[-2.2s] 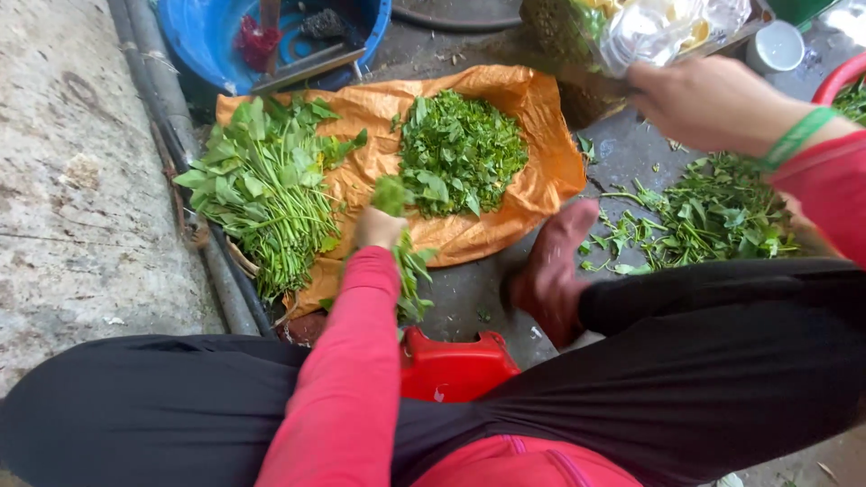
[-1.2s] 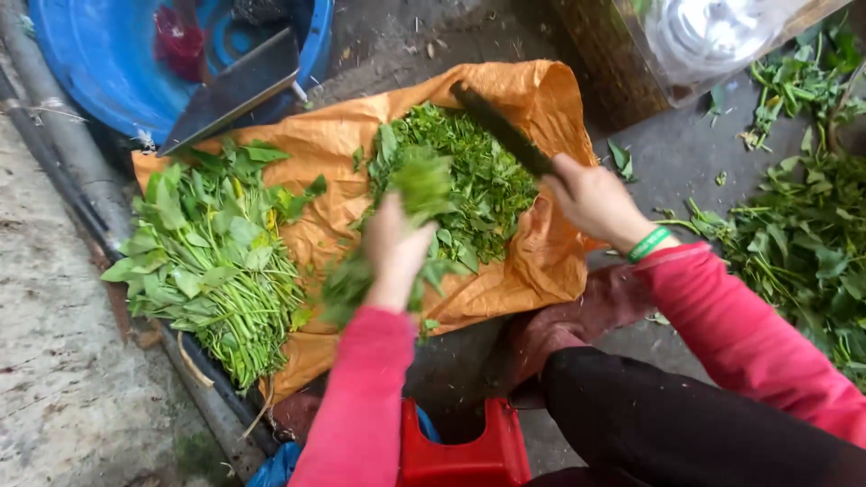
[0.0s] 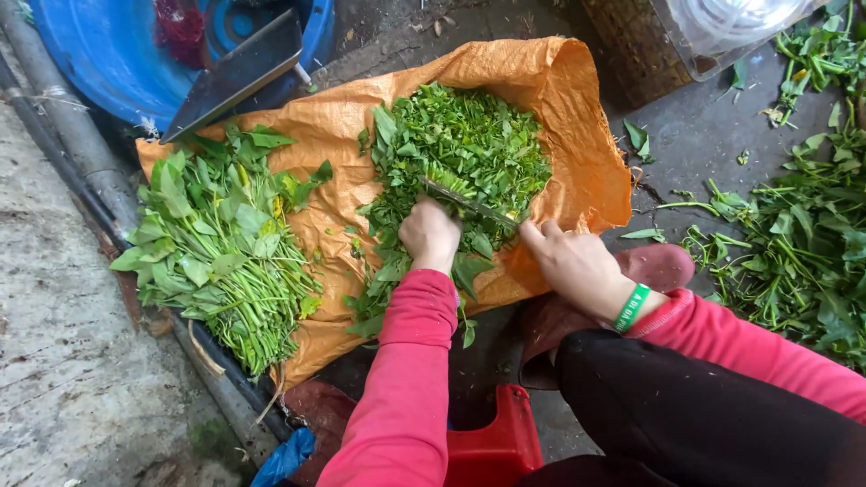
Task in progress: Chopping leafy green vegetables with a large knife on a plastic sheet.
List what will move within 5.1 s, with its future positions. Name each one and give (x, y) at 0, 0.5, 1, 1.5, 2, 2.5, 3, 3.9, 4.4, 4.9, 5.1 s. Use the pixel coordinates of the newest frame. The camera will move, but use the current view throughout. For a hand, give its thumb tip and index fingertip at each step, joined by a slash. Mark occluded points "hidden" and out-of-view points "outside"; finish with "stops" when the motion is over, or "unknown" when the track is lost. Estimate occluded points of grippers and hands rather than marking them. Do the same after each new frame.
large dark knife: (476, 206) (466, 193) (432, 175) (466, 205) (448, 184) (475, 193) (489, 209) (462, 187) (476, 205) (452, 175) (472, 206)
left hand: (451, 215)/(433, 210) (451, 218)/(431, 210) (448, 218)/(428, 209) (446, 209)/(434, 212) (448, 224)/(420, 215) (474, 204)/(436, 178) (467, 216)/(442, 198) (466, 219)/(438, 198) (467, 216)/(435, 200) stops
right hand: (539, 245)/(529, 226) (524, 229)/(517, 211) (494, 213)/(488, 201) (524, 242)/(518, 227) (504, 221)/(502, 207) (522, 229)/(525, 216) (550, 253)/(542, 230) (521, 233)/(514, 213) (539, 243)/(533, 224) (510, 215)/(505, 201) (536, 244)/(525, 225)

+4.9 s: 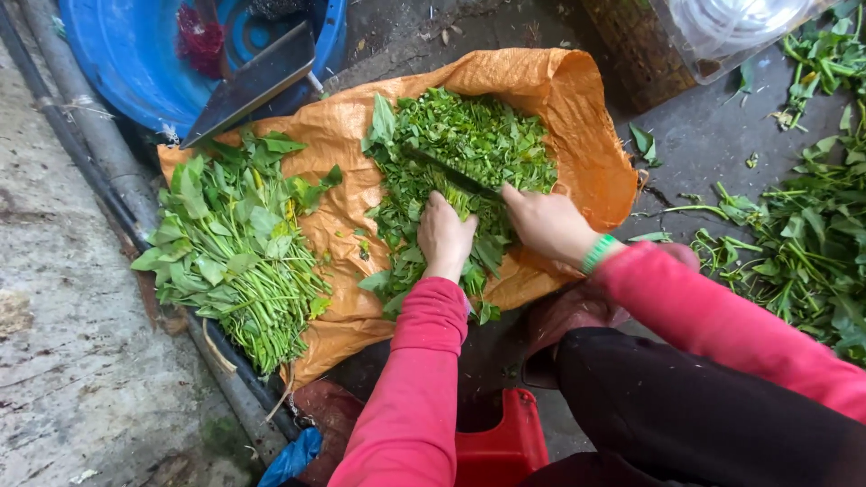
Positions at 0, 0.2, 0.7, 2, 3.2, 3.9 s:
large dark knife: (457, 176) (478, 206) (446, 185) (436, 160) (438, 142) (466, 159)
bunch of leafy greens: (438, 235) (436, 239) (435, 241) (429, 220) (421, 205) (432, 219)
left hand: (473, 216)/(442, 200) (467, 215)/(445, 200) (467, 220)/(431, 200) (458, 203)/(428, 181) (452, 188)/(408, 166) (455, 207)/(417, 185)
right hand: (516, 216)/(511, 201) (542, 244)/(531, 225) (499, 219)/(498, 200) (492, 201)/(487, 187) (491, 184)/(499, 177) (511, 203)/(520, 195)

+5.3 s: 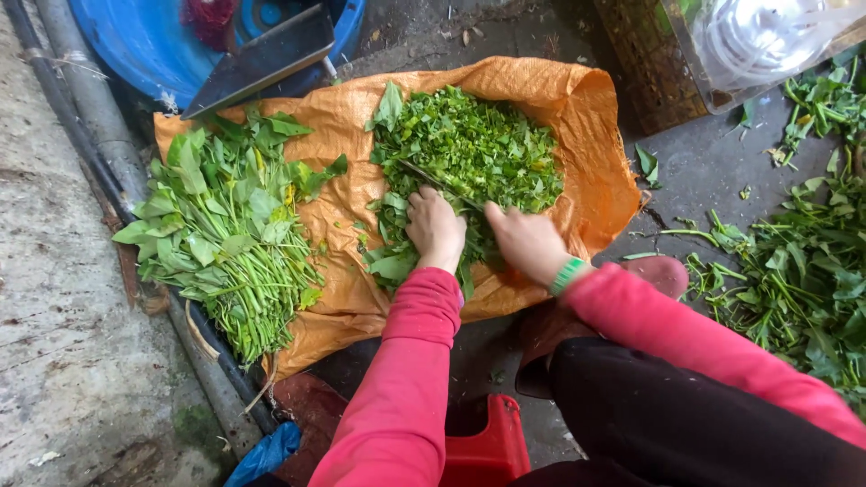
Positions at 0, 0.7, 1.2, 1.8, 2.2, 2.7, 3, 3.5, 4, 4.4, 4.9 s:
large dark knife: (447, 187) (455, 198) (497, 156) (492, 185) (484, 187) (465, 153) (488, 199) (469, 164) (456, 189) (476, 174) (507, 138)
bunch of leafy greens: (429, 233) (429, 235) (426, 219) (449, 205) (438, 218) (440, 214) (437, 220) (440, 218) (435, 223) (423, 219) (451, 181)
left hand: (462, 216)/(431, 194) (462, 203)/(429, 193) (458, 198)/(411, 165) (487, 194)/(438, 159) (470, 205)/(440, 195) (474, 204)/(434, 177) (463, 203)/(432, 182) (472, 203)/(435, 183) (467, 207)/(428, 177) (443, 198)/(408, 175) (474, 176)/(418, 124)
right hand: (504, 226)/(498, 212) (511, 237)/(505, 221) (532, 207)/(536, 196) (540, 231)/(540, 217) (550, 244)/(544, 224) (514, 206)/(509, 185) (548, 246)/(542, 225) (519, 214)/(519, 200) (512, 228)/(506, 211) (523, 214)/(518, 195) (534, 205)/(541, 194)

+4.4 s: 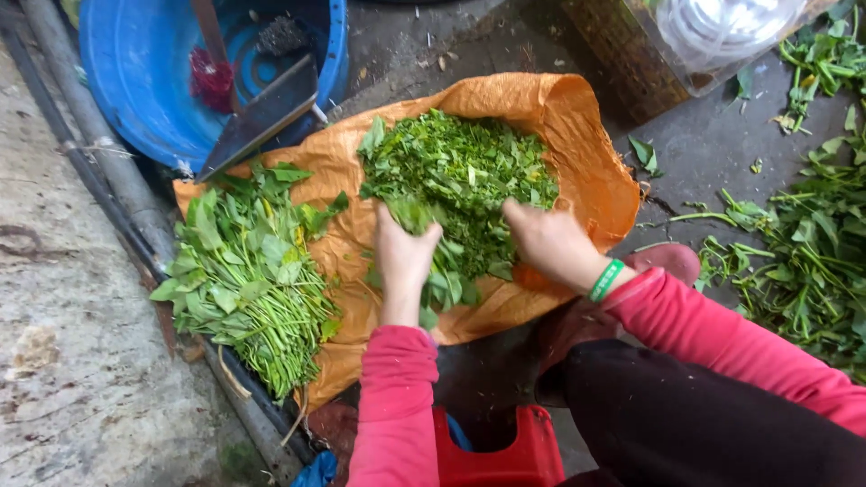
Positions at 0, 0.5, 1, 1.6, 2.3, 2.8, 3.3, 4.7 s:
large dark knife: (467, 198) (490, 160) (454, 199) (448, 179) (447, 186) (457, 215) (448, 202) (452, 204)
bunch of leafy greens: (422, 249) (445, 208) (437, 228) (433, 236) (434, 238) (439, 243) (435, 242) (427, 242)
left hand: (438, 226)/(403, 210) (468, 198)/(405, 160) (457, 216)/(414, 197) (451, 221)/(418, 200) (458, 224)/(418, 200) (447, 228)/(415, 206) (450, 230)/(410, 206) (436, 221)/(412, 200)
right hand: (519, 229)/(511, 211) (527, 219)/(533, 207) (526, 242)/(515, 223) (500, 217)/(499, 206) (503, 226)/(499, 214) (517, 250)/(516, 237) (496, 240)/(494, 218) (500, 235)/(502, 225)

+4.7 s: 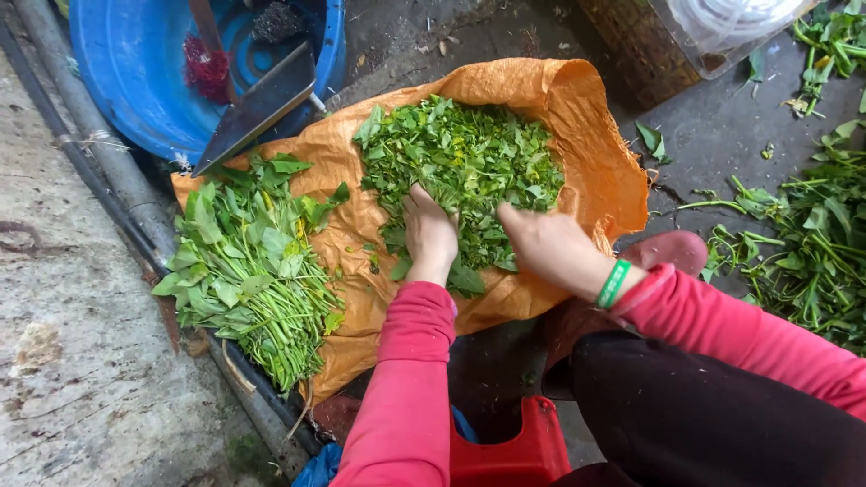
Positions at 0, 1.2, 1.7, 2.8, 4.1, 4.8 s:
large dark knife: (464, 198) (457, 216) (433, 196) (454, 210) (450, 216) (449, 222)
left hand: (447, 214)/(421, 193) (435, 222)/(421, 204) (442, 223)/(423, 207) (434, 234)/(415, 215) (445, 227)/(430, 218) (429, 223)/(419, 216)
right hand: (515, 229)/(516, 219) (517, 245)/(511, 231) (486, 220)/(480, 209) (513, 235)/(512, 228) (513, 248)/(509, 236) (516, 251)/(510, 238)

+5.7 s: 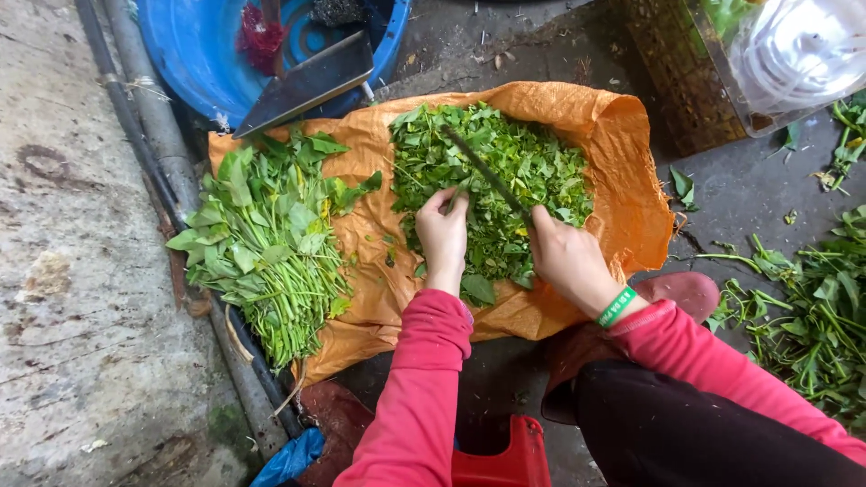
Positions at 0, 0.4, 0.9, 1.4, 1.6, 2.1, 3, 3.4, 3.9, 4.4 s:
large dark knife: (490, 176) (470, 186) (417, 194) (415, 214) (416, 216) (424, 222) (519, 168) (505, 197) (509, 191) (476, 176)
bunch of long-stemmed leafy greens: (258, 254) (258, 254) (258, 254) (241, 252) (244, 252) (225, 259) (460, 236) (455, 243) stops
left hand: (464, 194)/(463, 188) (470, 207)/(466, 198) (283, 273)/(302, 248) (250, 293)/(257, 287) (275, 299)/(282, 293) (256, 286)/(265, 281) (502, 212)/(469, 192) (493, 220)/(461, 202) stops
right hand: (533, 234)/(542, 227) (523, 233)/(520, 223) (472, 233)/(482, 223) (472, 252)/(481, 244) (471, 252)/(481, 243) (476, 259)/(485, 248) (556, 232)/(569, 226) (564, 253)/(560, 231) (558, 238)/(555, 218) (528, 224)/(525, 214)

